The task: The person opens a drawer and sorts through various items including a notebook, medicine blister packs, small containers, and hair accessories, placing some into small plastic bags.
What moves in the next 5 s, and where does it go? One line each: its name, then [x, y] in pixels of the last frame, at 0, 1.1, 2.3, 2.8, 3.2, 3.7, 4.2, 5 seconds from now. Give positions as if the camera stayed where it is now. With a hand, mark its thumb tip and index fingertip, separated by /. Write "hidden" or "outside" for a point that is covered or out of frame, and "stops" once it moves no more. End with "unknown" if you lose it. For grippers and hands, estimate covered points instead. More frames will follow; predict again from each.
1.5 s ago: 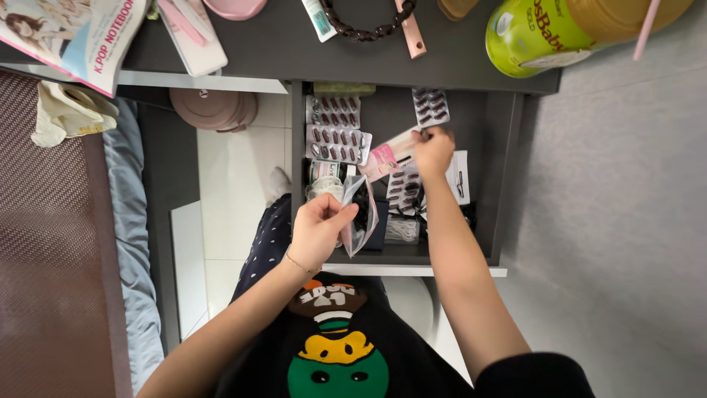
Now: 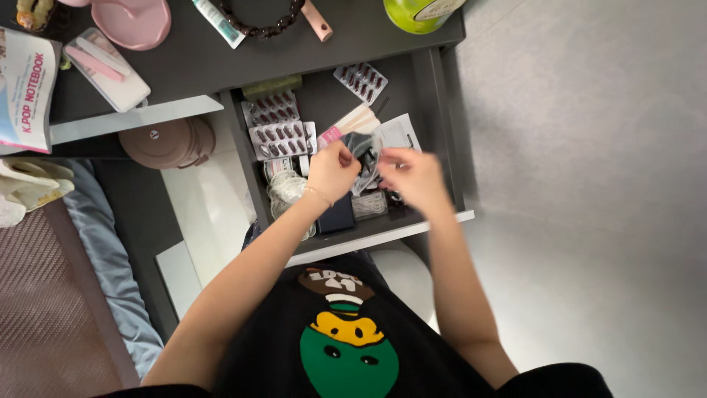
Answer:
clear plastic zip bag: [363, 160] [326, 155] [307, 156] [323, 157] [327, 158] [338, 157] [353, 160] [374, 156]
blister pack of brown capsules: hidden [415, 163] [315, 131] stops
small black hair clip: hidden hidden hidden hidden [391, 185] [413, 176] [383, 162] hidden
left hand: [356, 161]/[347, 161] [320, 157]/[315, 163] [303, 159]/[299, 165] [318, 158]/[312, 165] [325, 161]/[319, 168] [339, 162]/[331, 164] [370, 173]/[362, 169] [367, 164]/[359, 163]
right hand: [382, 169]/[386, 155] [423, 167]/[432, 169] [394, 98]/[405, 86] [389, 204]/[415, 161] [384, 201]/[394, 169] [410, 179]/[410, 170] [375, 162]/[377, 152] [402, 148]/[385, 142]

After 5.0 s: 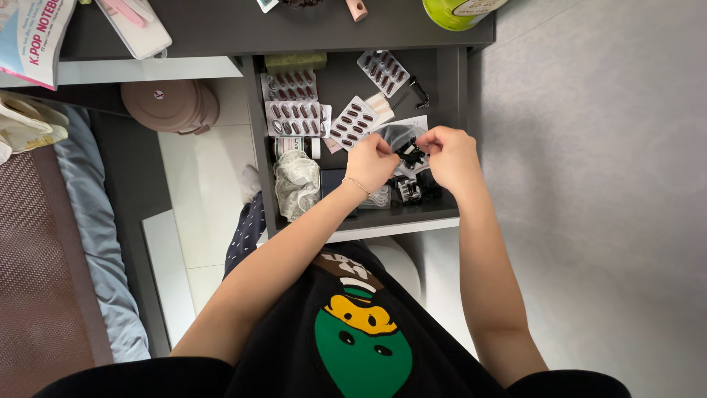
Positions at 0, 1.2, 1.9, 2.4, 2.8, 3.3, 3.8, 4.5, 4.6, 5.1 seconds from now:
clear plastic zip bag: [405, 150] [378, 150] [397, 154] [405, 159] [380, 143] [373, 144] [386, 143] [375, 120] [373, 121] [352, 118]
small silver blister pack: [408, 189] [408, 189] [408, 189] [408, 189] [408, 189] [411, 184] [433, 169] stops
small black hair clip: hidden [423, 176] [425, 154] hidden hidden hidden hidden hidden hidden hidden
left hand: [396, 158]/[387, 156] [369, 157]/[365, 155] [398, 166]/[390, 161] [398, 165]/[391, 164] [367, 152]/[363, 151] [361, 152]/[358, 151] [379, 151]/[374, 149] [363, 131]/[358, 130] [361, 130]/[356, 130] [339, 130]/[336, 130]
right hand: [436, 146]/[421, 138] [429, 188]/[422, 181] [413, 158]/[415, 151] [435, 154]/[432, 149] [416, 201]/[428, 166] [428, 188]/[425, 180] [440, 164]/[443, 155] [387, 197]/[396, 181] [383, 203]/[389, 184] [388, 204]/[390, 186]

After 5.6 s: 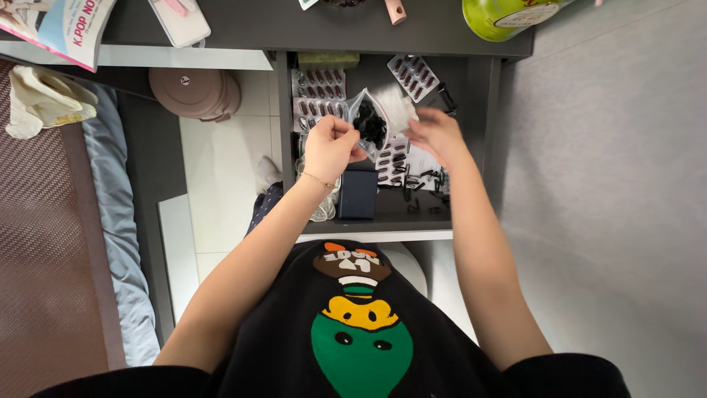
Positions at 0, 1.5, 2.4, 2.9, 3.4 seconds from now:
clear plastic zip bag: [368, 123] [376, 135] [415, 145] [406, 136] [397, 142]
clear box of floss picks: [394, 107] [367, 87] stops
small black hair clip: hidden [401, 183] [427, 146] hidden hidden
left hand: [355, 133]/[351, 133] [361, 142]/[356, 142] [409, 160]/[401, 157] [395, 146]/[388, 144] [386, 149]/[379, 148]
right hand: [411, 125]/[416, 116] [395, 188]/[412, 161] [426, 153]/[432, 146] [443, 176]/[447, 168] [403, 208]/[420, 182]

